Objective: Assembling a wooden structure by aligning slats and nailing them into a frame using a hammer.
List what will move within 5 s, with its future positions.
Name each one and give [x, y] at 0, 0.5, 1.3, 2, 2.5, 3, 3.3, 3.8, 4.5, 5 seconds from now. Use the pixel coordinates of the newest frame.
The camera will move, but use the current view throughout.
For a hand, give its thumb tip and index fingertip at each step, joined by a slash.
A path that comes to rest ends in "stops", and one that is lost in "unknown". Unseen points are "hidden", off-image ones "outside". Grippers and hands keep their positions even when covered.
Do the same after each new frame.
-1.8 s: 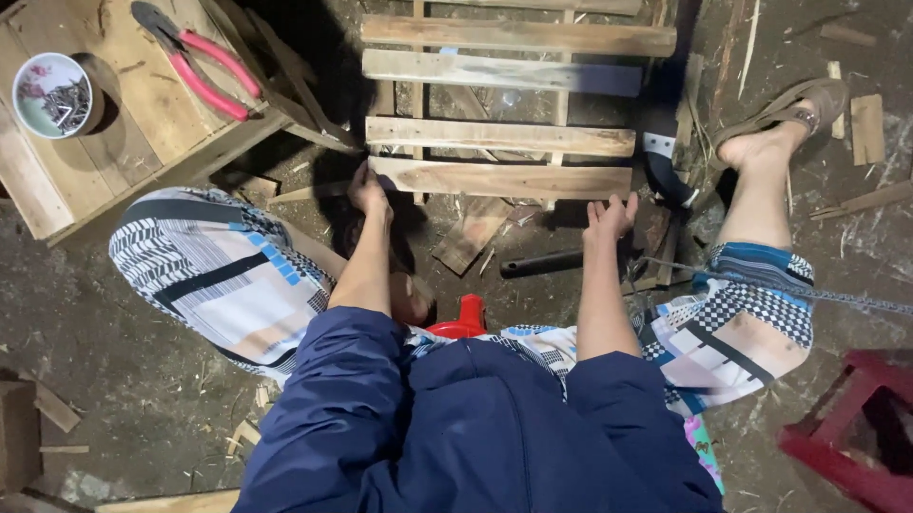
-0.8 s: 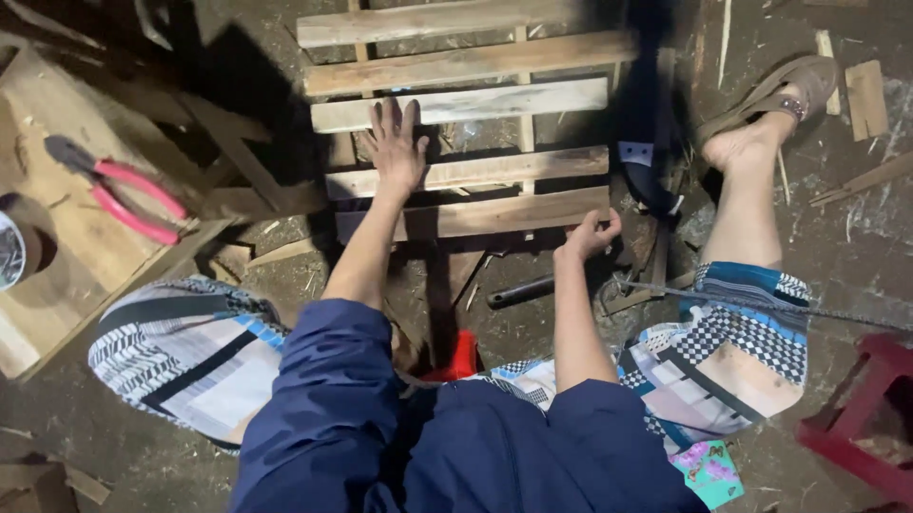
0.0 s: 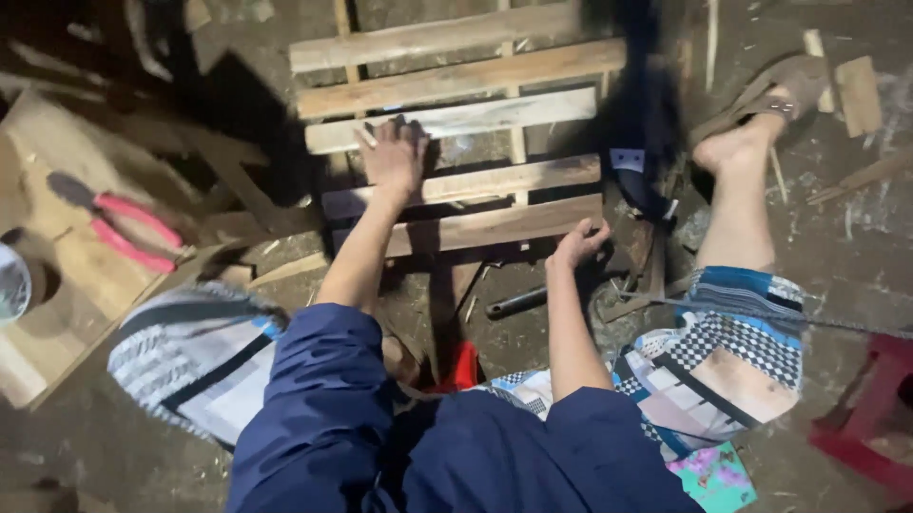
long orange-brown wooden slat: [462, 78] [453, 83] [337, 102] hidden hidden hidden hidden hidden hidden hidden
wide tan wooden slat: [468, 229] [473, 233] [475, 192] [476, 208] [476, 208] [476, 208] [476, 208] [472, 197] [488, 194] [480, 207]
left hand: [425, 148]/[405, 125] [419, 104]/[419, 72] [302, 80]/[291, 41] unknown
right hand: [590, 219]/[603, 218] [587, 221]/[600, 219] [588, 178]/[591, 184] [584, 209]/[586, 209] [581, 227]/[585, 223] [552, 210]/[554, 206] [543, 203]/[542, 201] [547, 183]/[554, 185] [534, 204]/[561, 193] [538, 224]/[555, 207]

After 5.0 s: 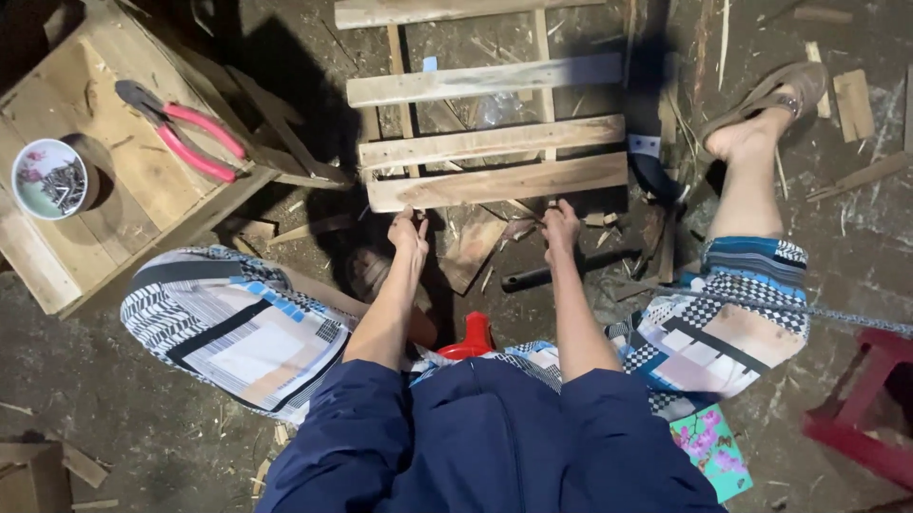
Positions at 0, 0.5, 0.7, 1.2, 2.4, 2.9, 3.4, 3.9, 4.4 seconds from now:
short wide scrap board: [472, 251] [472, 251] [472, 251] [472, 251] [485, 250] [486, 237] [491, 252] stops
left hand: [407, 206]/[402, 210] [405, 209]/[402, 208] [394, 207]/[396, 206] [461, 247]/[441, 232] [488, 217]/[482, 189] [489, 190]/[490, 180] [481, 204]/[481, 197] [426, 196]/[405, 201] [423, 203]/[398, 205]
right hand: [547, 213]/[563, 200] [609, 237]/[620, 242] [604, 229]/[606, 230] [591, 226]/[591, 224] [587, 210]/[590, 206] [537, 200]/[538, 198] [534, 215]/[541, 207] [525, 218]/[534, 210] [525, 196]/[531, 200]

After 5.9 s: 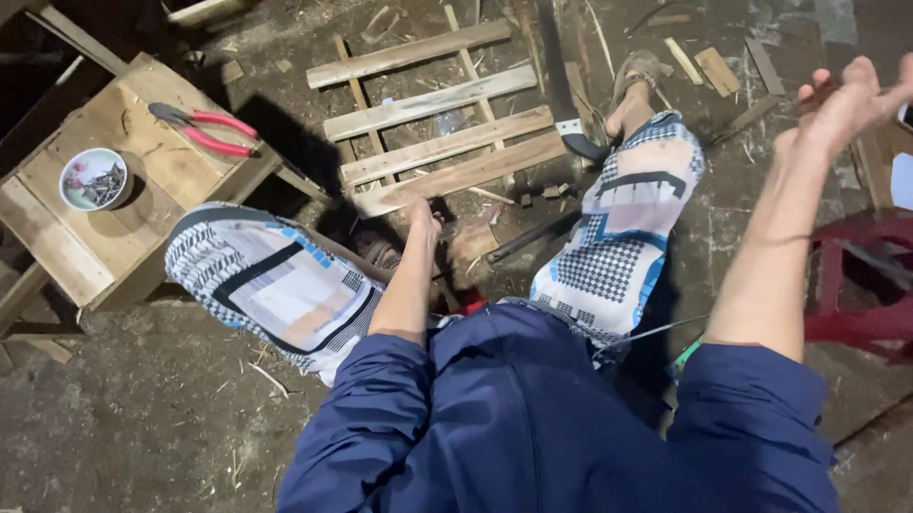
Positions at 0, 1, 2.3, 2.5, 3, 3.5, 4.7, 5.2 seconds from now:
wide tan wooden slat: [459, 175] [468, 166] [483, 190] [480, 188] [450, 189] [454, 156] stops
red-handled pliers: [203, 127] [203, 127] [203, 127] [203, 127] [203, 127] [203, 127] [212, 85] outside
left hand: [416, 193]/[426, 193] [386, 198]/[364, 206] [383, 199]/[381, 217] [374, 196]/[374, 213] [361, 189]/[355, 218] [380, 139]/[372, 131] [249, 93]/[240, 80] [471, 30]/[452, 0]
right hand: [859, 65]/outside [537, 157]/[542, 138] [487, 146]/[482, 131] [491, 123]/[482, 121] [490, 151]/[481, 139] [473, 126]/[477, 121] [412, 37]/[392, 30] outside

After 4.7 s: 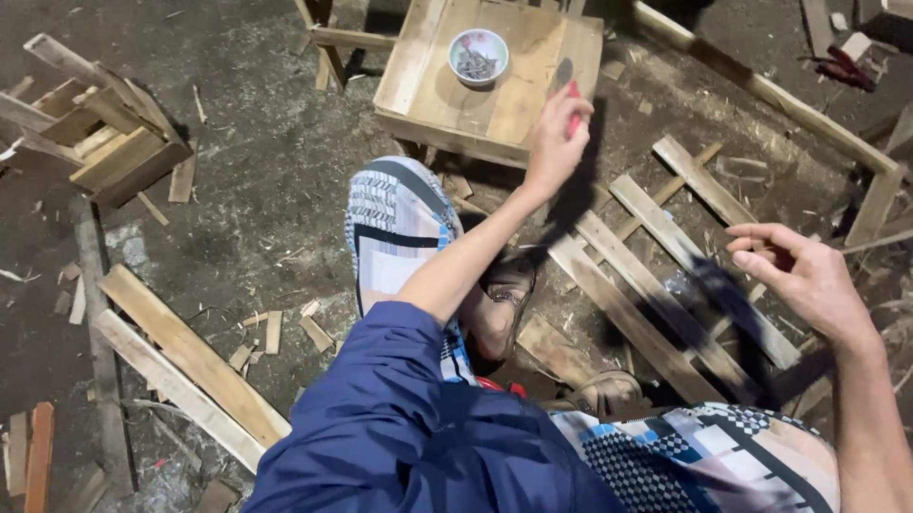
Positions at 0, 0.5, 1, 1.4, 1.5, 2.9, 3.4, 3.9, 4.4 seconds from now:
red-handled pliers: [569, 100] [814, 258] [705, 214] [520, 89] [524, 96] [557, 119] stops
hand saw with black and white handle: [772, 406] [772, 406] [772, 406] [772, 406] [772, 406] [764, 448] [853, 459] outside outside
left hand: [581, 132]/[589, 119] [791, 339]/[815, 308] [703, 227]/[716, 200] [531, 103]/[537, 74] [530, 105]/[528, 76] [574, 258]/[578, 247] [722, 143]/[735, 135] outside outside
right hand: [739, 264]/[734, 236] [814, 249]/[772, 222] [772, 320]/[767, 268] [849, 400]/[852, 388] [777, 447]/[784, 440] [723, 492]/[734, 495] [798, 453]/[809, 458] outside outside

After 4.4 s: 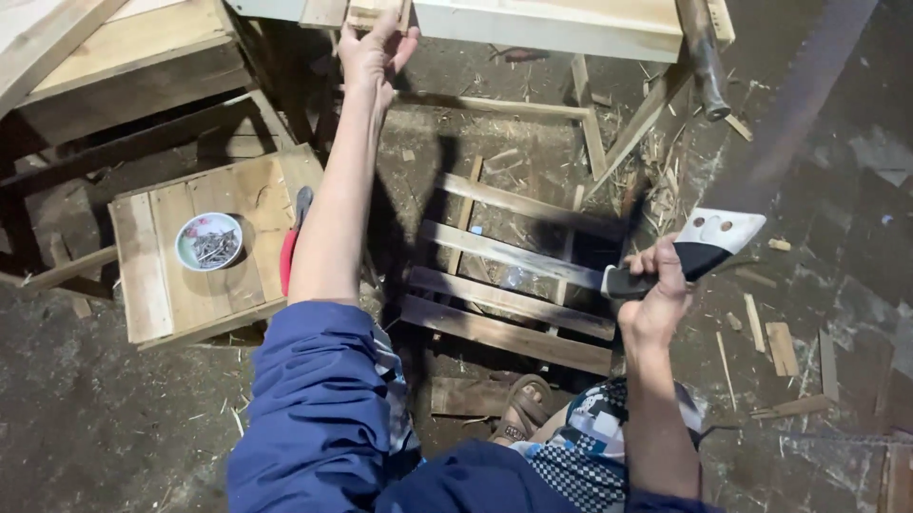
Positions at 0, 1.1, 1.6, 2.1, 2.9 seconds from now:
hand saw with black and white handle: [735, 207] [643, 174] [546, 89] [533, 29] hidden
bundle of wooden slats: [375, 13] [276, 123] [165, 216] [79, 214] outside
left hand: [390, 10]/[376, 6] [257, 86]/[281, 82] [131, 215]/[157, 202] [58, 244]/[82, 220] outside
right hand: [665, 246]/[672, 235] [602, 207]/[601, 203] [556, 97]/[560, 91] [531, 48]/[563, 17] [320, 180]/[338, 148]

